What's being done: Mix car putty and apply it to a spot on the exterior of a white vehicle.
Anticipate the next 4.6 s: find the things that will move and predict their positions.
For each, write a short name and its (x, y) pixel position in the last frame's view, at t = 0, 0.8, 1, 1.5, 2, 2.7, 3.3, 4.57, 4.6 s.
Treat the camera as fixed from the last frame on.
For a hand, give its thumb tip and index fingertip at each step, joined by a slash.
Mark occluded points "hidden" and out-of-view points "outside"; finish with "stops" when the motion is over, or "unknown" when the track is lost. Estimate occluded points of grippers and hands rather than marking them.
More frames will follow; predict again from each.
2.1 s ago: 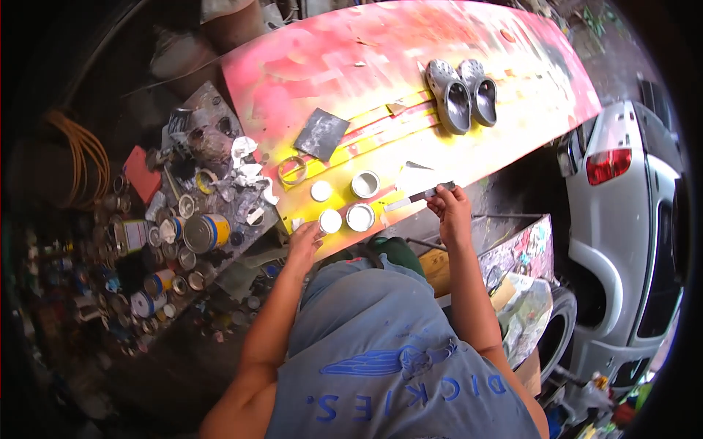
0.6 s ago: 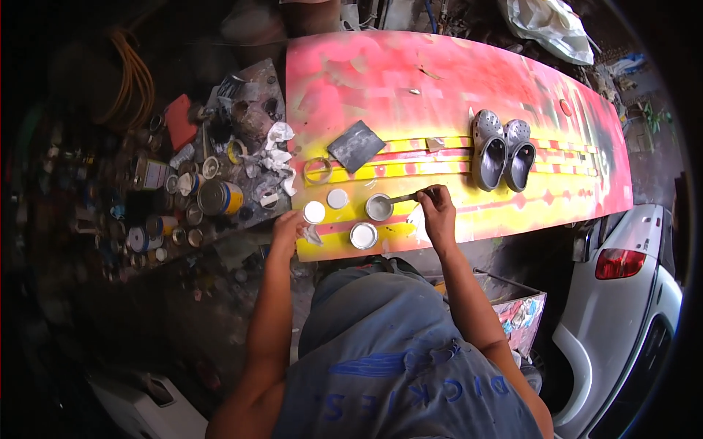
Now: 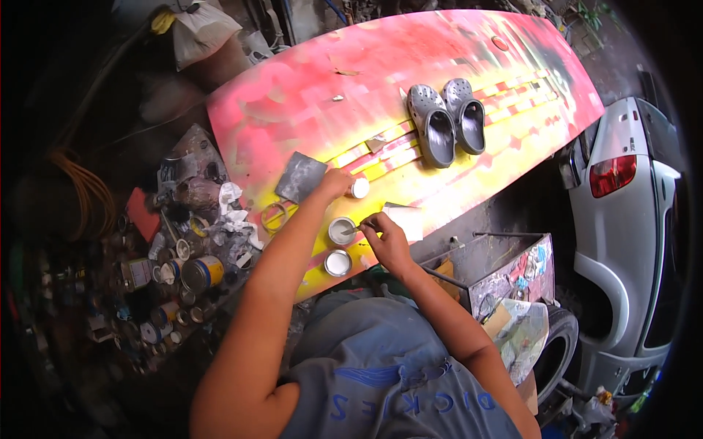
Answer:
metal mixing spatula: (358, 228) (371, 209) (371, 209) (373, 209) (367, 208) (368, 209) (369, 225) (357, 250) (358, 250)
small can of white paint: (337, 262) (339, 262) (339, 262) (332, 256) (334, 244) (339, 236) (341, 236) (339, 244) (339, 244)
left hand: (357, 178)/(358, 182) (356, 271)/(326, 254) (359, 263)/(329, 253) (347, 256)/(316, 244) (342, 249)/(314, 235) (335, 248)/(313, 228) (338, 246)/(319, 227) (351, 247)/(322, 229) (351, 247)/(322, 229)
right hand: (365, 228)/(370, 225) (384, 200)/(386, 198) (389, 194)/(390, 194) (385, 197)/(386, 195) (380, 195)/(379, 192) (378, 205)/(374, 198) (379, 230)/(373, 223) (381, 252)/(364, 252) (381, 253)/(365, 253)

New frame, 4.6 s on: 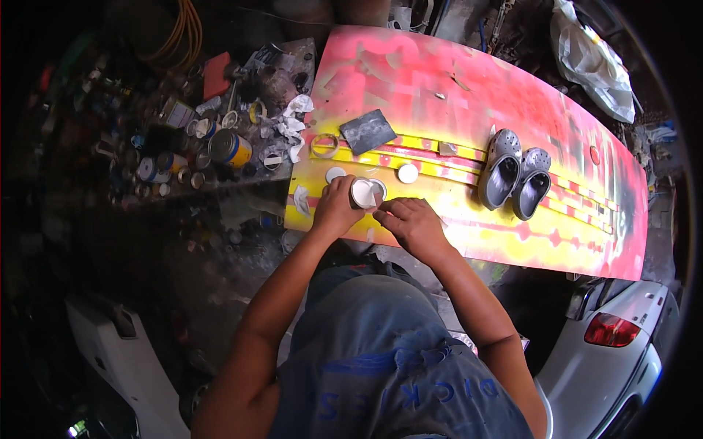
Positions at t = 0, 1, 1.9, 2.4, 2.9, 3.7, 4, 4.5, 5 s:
metal mixing spatula: (375, 209) (375, 209) (386, 200) (392, 189) (375, 192) (383, 189) stops
small can of white paint: (362, 193) (364, 194) (366, 188) (360, 200) (339, 210) stops
left hand: (368, 211)/(354, 178) (370, 211)/(355, 180) (362, 206)/(352, 176) (358, 218)/(349, 188) (346, 226)/(334, 199) (297, 208)/(298, 184) (327, 172)/(330, 159) (402, 166)/(400, 169) (408, 170)/(400, 168)
right hand: (392, 226)/(379, 215) (394, 227)/(382, 216) (397, 212)/(394, 201) (399, 198)/(398, 190) (382, 191)/(383, 185) (386, 195)/(387, 190) (384, 199)/(385, 193) (366, 203)/(372, 197) (371, 202)/(374, 196)

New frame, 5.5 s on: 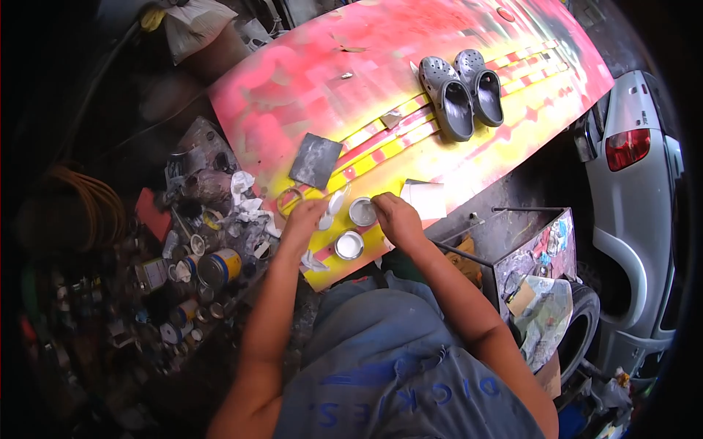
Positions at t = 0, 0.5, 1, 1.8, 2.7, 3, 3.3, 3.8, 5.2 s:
small can of white paint: (349, 245) (349, 245) (349, 245) (349, 245) (253, 193) (257, 169) stops
can lid with dark top and white underside: (336, 202) (348, 244) (348, 240) (350, 243) (253, 192) (257, 166) stops
round pale grey can lid: (324, 221) (324, 221) (324, 221) (324, 221) (324, 221) (324, 221) (324, 221) (321, 219) (340, 242)
crumpled white paper scrap: (313, 261) (313, 261) (313, 261) (313, 261) (313, 261) (313, 261) (313, 261) hidden (303, 228)
left hand: (325, 203)/(329, 208) (351, 259)/(348, 258) (346, 244)/(332, 238) (364, 257)/(335, 235) (274, 195)/(239, 188) (273, 171)/(240, 165) (283, 198)/(254, 186) (327, 229)/(317, 211) (303, 232)/(302, 229)
right hand: (378, 210)/(377, 203) (378, 210)/(378, 204) (370, 214)/(368, 208) (378, 211)/(374, 205) (379, 211)/(375, 208) (378, 217)/(374, 213) (378, 213)/(374, 208) (376, 210)/(373, 205) (369, 214)/(365, 211)

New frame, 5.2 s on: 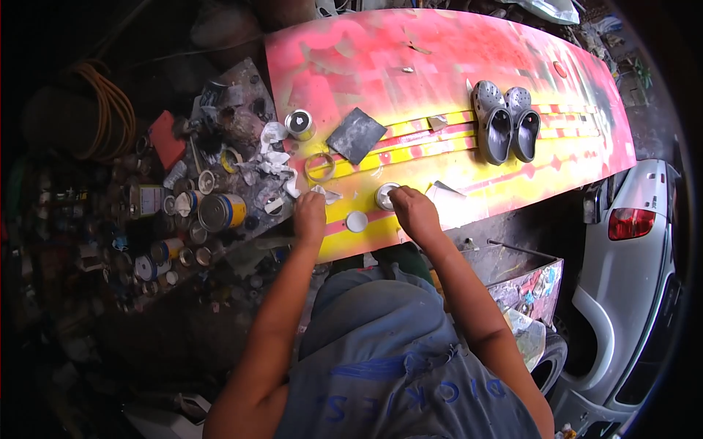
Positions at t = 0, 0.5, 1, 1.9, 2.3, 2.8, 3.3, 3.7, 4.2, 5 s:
metal mixing spatula: hidden hidden (407, 195) (496, 271) (528, 296) (534, 296) (496, 277) (469, 255) (452, 272) (469, 370)
open mixing can of putty: (387, 196) (390, 198) (392, 198) (466, 263) (499, 290) (501, 288) (474, 259) (444, 251) (434, 258) (455, 348)
left hand: (322, 200)/(321, 197) (388, 220)/(373, 183) (396, 214)/(387, 183) (444, 279)/(466, 241) (474, 304)/(502, 270) (475, 302)/(505, 267) (455, 276)/(477, 237) (433, 268)/(446, 225) (425, 276)/(437, 233) (435, 348)/(466, 328)
right hand: (399, 201)/(395, 196) (406, 198)/(403, 193) (414, 193)/(414, 189) (523, 277)/(527, 263) (552, 304)/(559, 289) (556, 304)/(563, 288) (500, 283)/(515, 270) (467, 274)/(474, 264) (452, 287)/(457, 277) (465, 376)/(473, 375)

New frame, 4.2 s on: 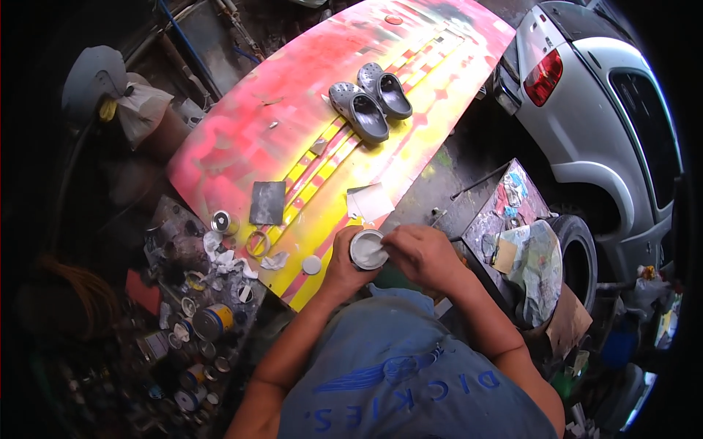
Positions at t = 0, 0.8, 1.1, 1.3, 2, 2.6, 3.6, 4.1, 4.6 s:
metal mixing spatula: (378, 250) (473, 311) (510, 348) (520, 356) (516, 359) (518, 369) outside hidden hidden
open mixing can of putty: (369, 250) (446, 301) (483, 332) (490, 338) (494, 343) (497, 347) outside outside outside
left hand: (381, 268)/(360, 230) (443, 315)/(451, 280) (478, 347)/(487, 317) (484, 352)/(496, 322) unknown
right hand: (389, 261)/(384, 251) (476, 318)/(480, 312) (515, 354)/(517, 348) (537, 363)/(535, 358) (529, 376)/(529, 371) (526, 382)/(527, 377) outside outside outside

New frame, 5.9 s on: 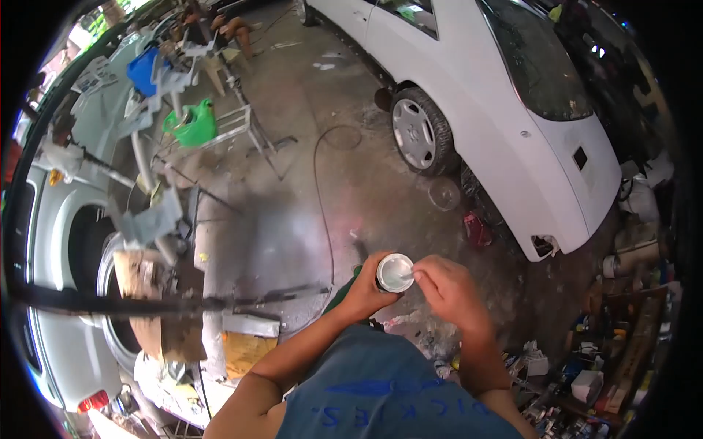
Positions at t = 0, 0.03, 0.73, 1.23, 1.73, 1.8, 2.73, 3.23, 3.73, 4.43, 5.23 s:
metal mixing spatula: (406, 273) (411, 258) (382, 87) (322, 34) (288, 11) (284, 8) outside outside outside outside outside
open mixing can of putty: (395, 273) (398, 264) (375, 99) (324, 42) (289, 15) (286, 12) outside outside outside outside outside
left hand: (399, 293)/(393, 254) (400, 284)/(394, 246) (383, 109)/(373, 92) (336, 45)/(318, 40) (297, 15)/(285, 15) (294, 13)/(282, 12) outside outside outside outside outside/(196, 0)
right hand: (420, 275)/(419, 269) (422, 260)/(421, 252) (415, 66)/(419, 64) (366, 27)/(366, 32) (352, 57)/(357, 60) (357, 64)/(362, 67) (301, 5)/(305, 7) (312, 18)/(315, 19) outside outside/(260, 3) (212, 8)/(212, 10)

